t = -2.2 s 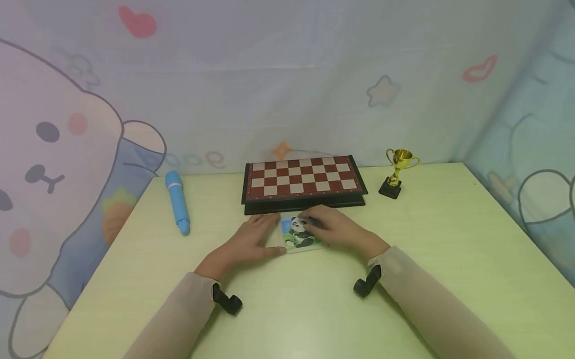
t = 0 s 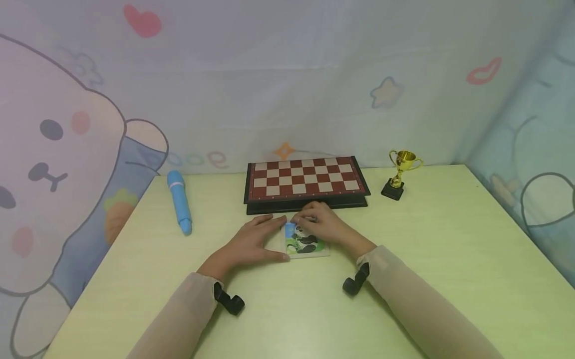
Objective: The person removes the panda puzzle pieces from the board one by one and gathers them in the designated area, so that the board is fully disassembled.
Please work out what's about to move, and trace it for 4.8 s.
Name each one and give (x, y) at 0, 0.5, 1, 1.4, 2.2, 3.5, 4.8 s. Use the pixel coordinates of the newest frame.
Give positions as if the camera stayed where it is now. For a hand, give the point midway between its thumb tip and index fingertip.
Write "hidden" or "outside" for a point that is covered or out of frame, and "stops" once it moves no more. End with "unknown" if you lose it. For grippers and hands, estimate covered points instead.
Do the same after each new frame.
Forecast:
right hand: (293, 218) (292, 218) (294, 219) (292, 218) (290, 220) (290, 229) (291, 222)

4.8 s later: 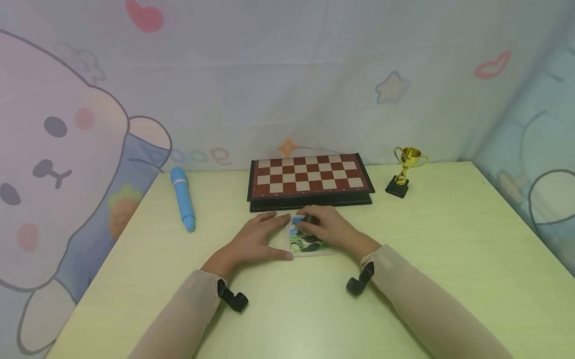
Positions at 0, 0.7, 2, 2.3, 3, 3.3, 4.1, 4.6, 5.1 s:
blue sky corner puzzle piece: (298, 219) (335, 215) (347, 224) (347, 224) (346, 224) (345, 223) hidden hidden hidden
right hand: (294, 219) (328, 211) (340, 218) (340, 218) (339, 218) (338, 218) (321, 216) (296, 222) (296, 222)

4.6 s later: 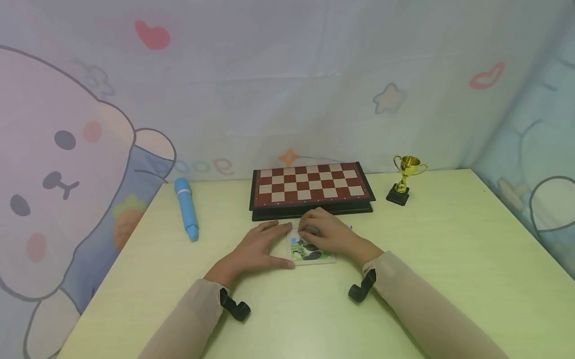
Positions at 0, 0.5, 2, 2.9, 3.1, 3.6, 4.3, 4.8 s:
panda face puzzle piece: (308, 231) (308, 232) (306, 230) (306, 230) (306, 228) (310, 220) (354, 221) (361, 228)
right hand: (298, 229) (298, 230) (299, 226) (300, 223) (301, 223) (305, 215) (348, 214) (354, 221)

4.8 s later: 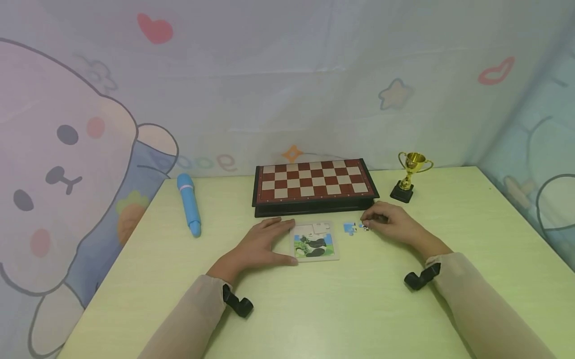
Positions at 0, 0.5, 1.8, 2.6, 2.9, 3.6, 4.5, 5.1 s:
panda ear and sky corner puzzle piece: hidden hidden (327, 220) (371, 214) (385, 220) (385, 224) stops
right hand: (357, 218) (338, 219) (320, 212) (363, 210) (379, 213) (381, 217) (337, 220) (297, 235)

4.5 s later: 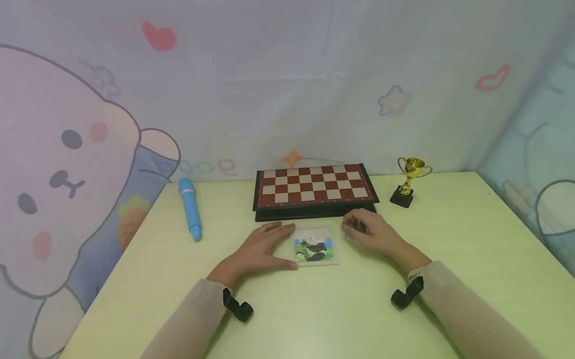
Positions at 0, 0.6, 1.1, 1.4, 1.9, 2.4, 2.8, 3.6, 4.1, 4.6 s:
blue and green bamboo puzzle piece: (300, 244) (301, 243) (300, 244) (300, 242) (301, 240) (311, 238) (332, 237) (351, 246) stops
right hand: (337, 224) (298, 239) (300, 241) (299, 240) (299, 236) (309, 233) (330, 230) (349, 240) stops

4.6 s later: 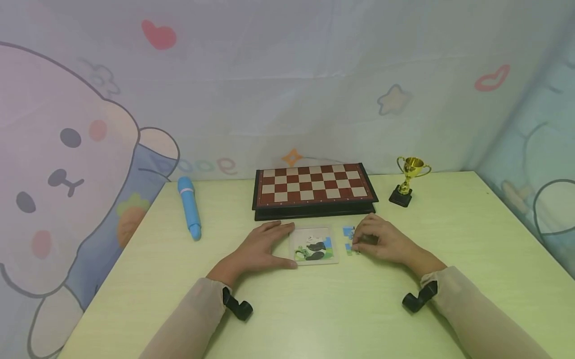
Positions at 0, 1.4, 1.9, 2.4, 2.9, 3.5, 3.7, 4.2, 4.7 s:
right hand: (348, 242) (328, 236) (309, 237) (308, 238) (308, 238) (307, 235) (306, 235) (306, 235) (315, 228)

